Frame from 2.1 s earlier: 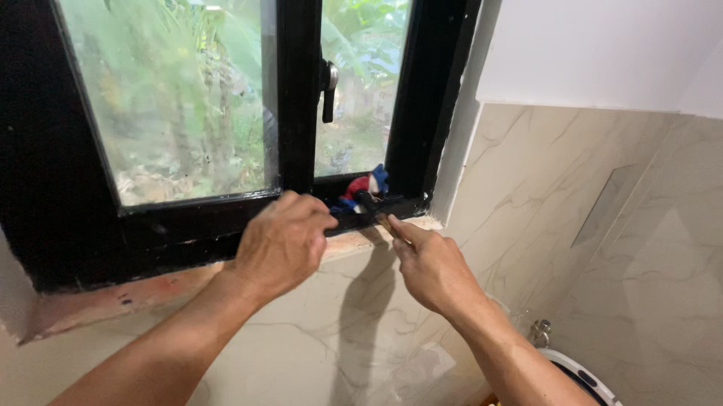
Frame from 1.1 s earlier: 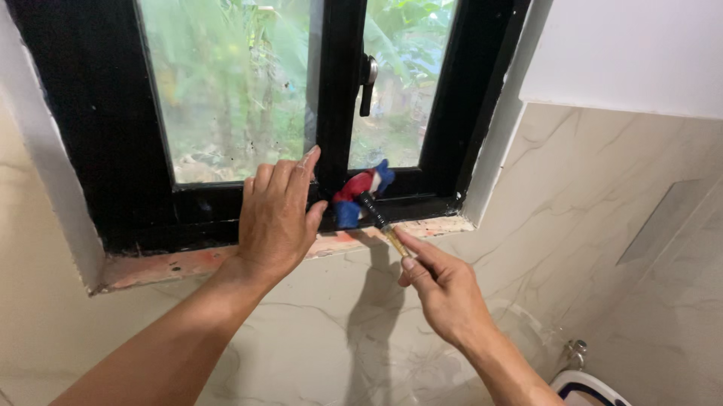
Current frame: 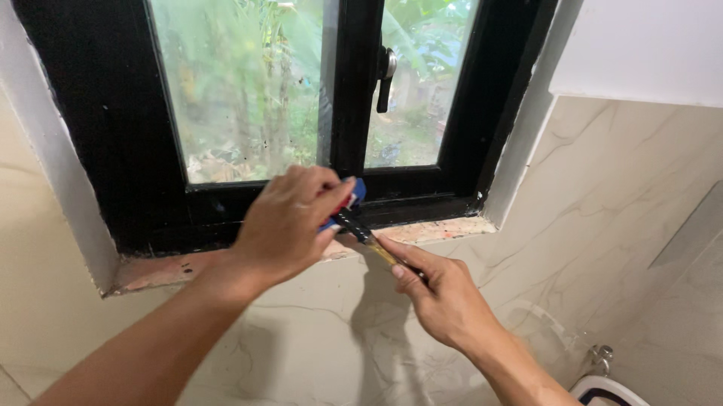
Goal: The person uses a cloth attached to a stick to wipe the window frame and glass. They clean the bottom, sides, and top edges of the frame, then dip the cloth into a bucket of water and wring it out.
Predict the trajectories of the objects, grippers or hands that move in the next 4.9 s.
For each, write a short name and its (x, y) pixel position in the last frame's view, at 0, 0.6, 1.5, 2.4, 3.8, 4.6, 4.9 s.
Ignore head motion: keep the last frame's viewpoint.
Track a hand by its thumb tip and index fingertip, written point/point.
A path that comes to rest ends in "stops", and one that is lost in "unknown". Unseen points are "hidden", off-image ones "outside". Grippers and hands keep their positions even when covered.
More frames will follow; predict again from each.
wooden stick with red, white and blue cloth: (357, 229) (380, 225) (349, 150) (310, 192) (300, 168) (339, 173) (380, 172)
black-framed sliding window pane: (249, 88) (249, 88) (249, 88) (249, 88) (238, 48) (300, 51) (376, 63)
left hand: (335, 230)/(350, 183) (352, 207)/(365, 190) (300, 128)/(318, 103) (262, 191)/(273, 150) (226, 215)/(209, 141) (259, 204)/(177, 117) (308, 179)/(245, 113)
right hand: (397, 272)/(383, 239) (415, 267)/(407, 237) (387, 198)/(380, 169) (337, 233)/(332, 191) (332, 209)/(331, 173) (352, 208)/(372, 147) (393, 210)/(413, 159)

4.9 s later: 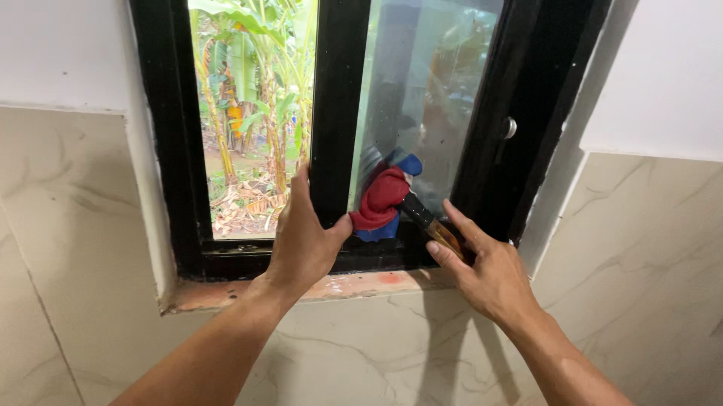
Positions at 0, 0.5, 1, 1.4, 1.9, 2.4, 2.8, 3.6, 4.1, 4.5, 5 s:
wooden stick with red, white and blue cloth: (417, 211) (430, 230) (432, 230) (438, 236) (394, 213) (299, 152) (319, 162) (314, 127) (311, 109) (305, 151) (288, 172)
black-framed sliding window pane: (418, 118) (429, 110) (443, 106) (452, 104) (441, 100) stops
left hand: (351, 214)/(303, 156) (363, 206)/(348, 186) (375, 206)/(334, 173) (388, 197)/(376, 174) (370, 212)/(364, 171) (312, 161)/(309, 171) (329, 154)/(333, 149) (303, 167)/(298, 134) (308, 142)/(305, 90) (304, 193)/(292, 143) (276, 209)/(277, 218)
right hand: (428, 247)/(447, 200) (442, 265)/(461, 216) (442, 270)/(458, 236) (453, 274)/(453, 261) (410, 258)/(410, 255) (297, 197)/(316, 182) (299, 247)/(312, 225) (372, 207)/(377, 198) (370, 208)/(374, 206) (339, 156)/(356, 164) (342, 126)/(360, 144)

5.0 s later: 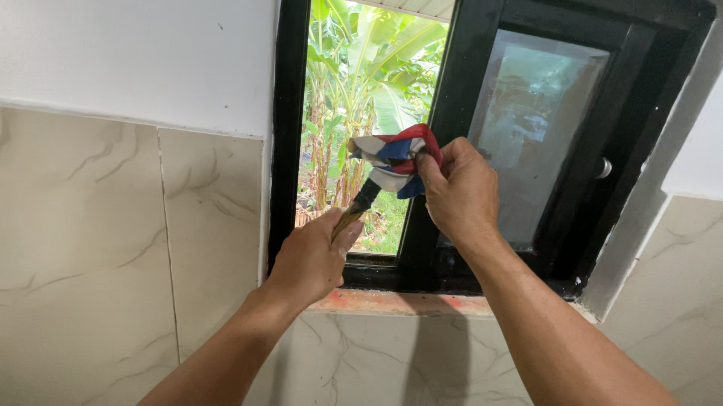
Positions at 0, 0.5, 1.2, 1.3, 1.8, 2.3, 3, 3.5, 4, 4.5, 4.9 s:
wooden stick with red, white and blue cloth: (368, 192) (385, 192) (395, 149) (396, 145) (403, 124) (405, 122) (413, 60) (414, 55) (420, 35) (417, 40) (398, 126)
left hand: (357, 223)/(352, 232) (370, 217)/(368, 198) (378, 181)/(381, 175) (382, 173)/(382, 172) (387, 155)/(387, 162) (392, 152)/(389, 164) (401, 90)/(400, 110) (401, 89)/(401, 102) (407, 70)/(409, 83) (408, 69)/(409, 79) (386, 159)/(384, 173)
right hand: (421, 156)/(434, 172) (430, 194)/(435, 189) (428, 205)/(437, 194) (429, 204)/(440, 194) (427, 205)/(441, 190) (435, 142)/(460, 111) (426, 137)/(471, 31) (427, 135)/(469, 26) (432, 100)/outside (432, 97)/outside (435, 111)/(475, 0)

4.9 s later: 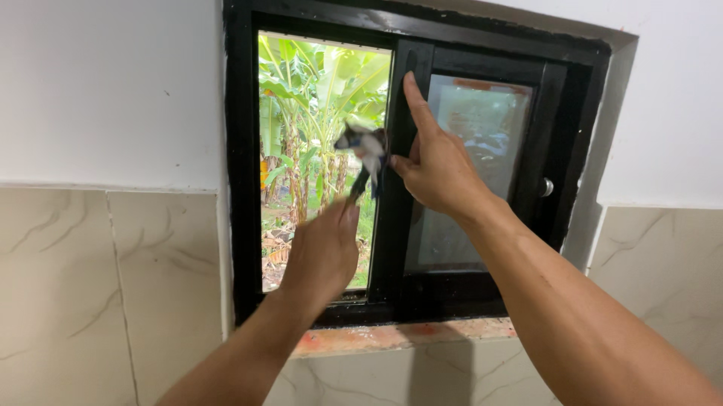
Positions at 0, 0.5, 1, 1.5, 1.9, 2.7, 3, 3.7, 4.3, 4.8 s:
wooden stick with red, white and blue cloth: (360, 180) (354, 187) (346, 309) (363, 273) (403, 277) (446, 278) (454, 304) (440, 321) (437, 318) (430, 327)
black-framed sliding window pane: (467, 178) (467, 178) (467, 178) (467, 178) (467, 178) (462, 185) (465, 194) (474, 225) stops
left hand: (352, 212)/(352, 224) (346, 214)/(342, 234) (328, 326)/(320, 345) (362, 274)/(368, 288) (408, 289)/(406, 290) (410, 260)/(379, 218) (412, 272)/(392, 264) (401, 280)/(390, 267) (399, 291)/(403, 267) (397, 290)/(399, 274)
right hand: (393, 165)/(414, 73) (394, 220)/(414, 144) (397, 262)/(419, 185) (379, 273)/(370, 288) (408, 265)/(404, 279) (442, 273)/(436, 280) (459, 304)/(447, 323) (434, 339)/(432, 336) (444, 342)/(442, 329) (436, 350)/(434, 349)

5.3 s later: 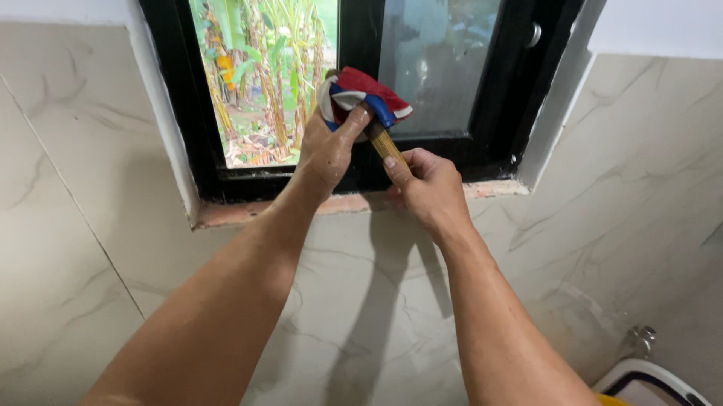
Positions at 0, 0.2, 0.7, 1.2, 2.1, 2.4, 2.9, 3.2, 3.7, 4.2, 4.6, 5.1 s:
wooden stick with red, white and blue cloth: (381, 138) (386, 167) (388, 164) (391, 157) (423, 141) (425, 135) (425, 100) (425, 111) (425, 114) (431, 101) (428, 109) (427, 126)
black-framed sliding window pane: (438, 56) (438, 56) (438, 56) (450, 5) (459, 13) (461, 20) (464, 25) (459, 26) (465, 18) (465, 22) (462, 33) (462, 23)
left hand: (366, 107)/(363, 96) (370, 117)/(363, 98) (371, 128)/(362, 103) (385, 139)/(347, 110) (362, 119)/(363, 114) (364, 123)/(361, 115) (367, 88)/(356, 124) (358, 111)/(354, 128) (359, 121)/(345, 112) stops
right hand: (387, 161)/(386, 172) (394, 188)/(391, 204) (403, 196)/(399, 210) (403, 201)/(384, 188) (437, 190)/(420, 217) (437, 185)/(423, 221) (430, 147)/(408, 169) (431, 159)/(408, 178) (430, 165)/(409, 181) (436, 154)/(415, 182) (432, 160)/(410, 188) (434, 177)/(411, 204)

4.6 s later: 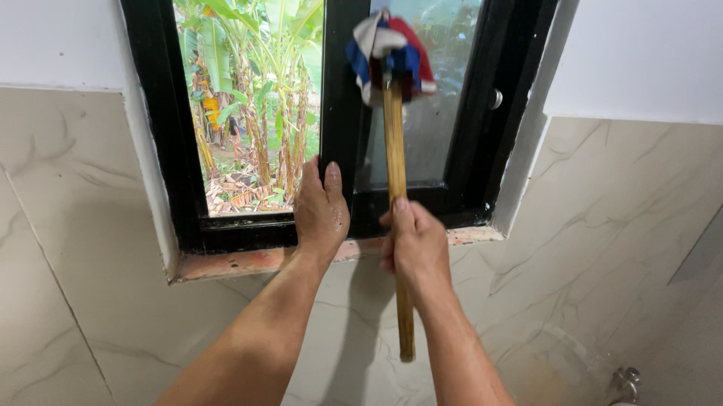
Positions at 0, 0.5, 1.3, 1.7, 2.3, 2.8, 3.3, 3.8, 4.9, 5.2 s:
wooden stick with red, white and blue cloth: (395, 152) (396, 166) (393, 186) (393, 204) (389, 185) (394, 214) (401, 226) (408, 219) (435, 218) (419, 217)
left hand: (333, 162)/(321, 154) (333, 161)/(319, 153) (332, 161)/(321, 154) (333, 160)/(321, 154) (333, 160)/(326, 158) (334, 161)/(323, 154) (334, 159)/(324, 153) (360, 171)/(317, 158) (377, 178)/(316, 156) (373, 177)/(315, 157)
right hand: (401, 198)/(383, 224) (404, 213)/(384, 240) (398, 227)/(380, 245) (404, 249)/(389, 274) (396, 212)/(379, 220) (403, 244)/(394, 281) (424, 266)/(423, 303) (421, 246)/(409, 260) (431, 223)/(424, 238) (420, 224)/(418, 241)

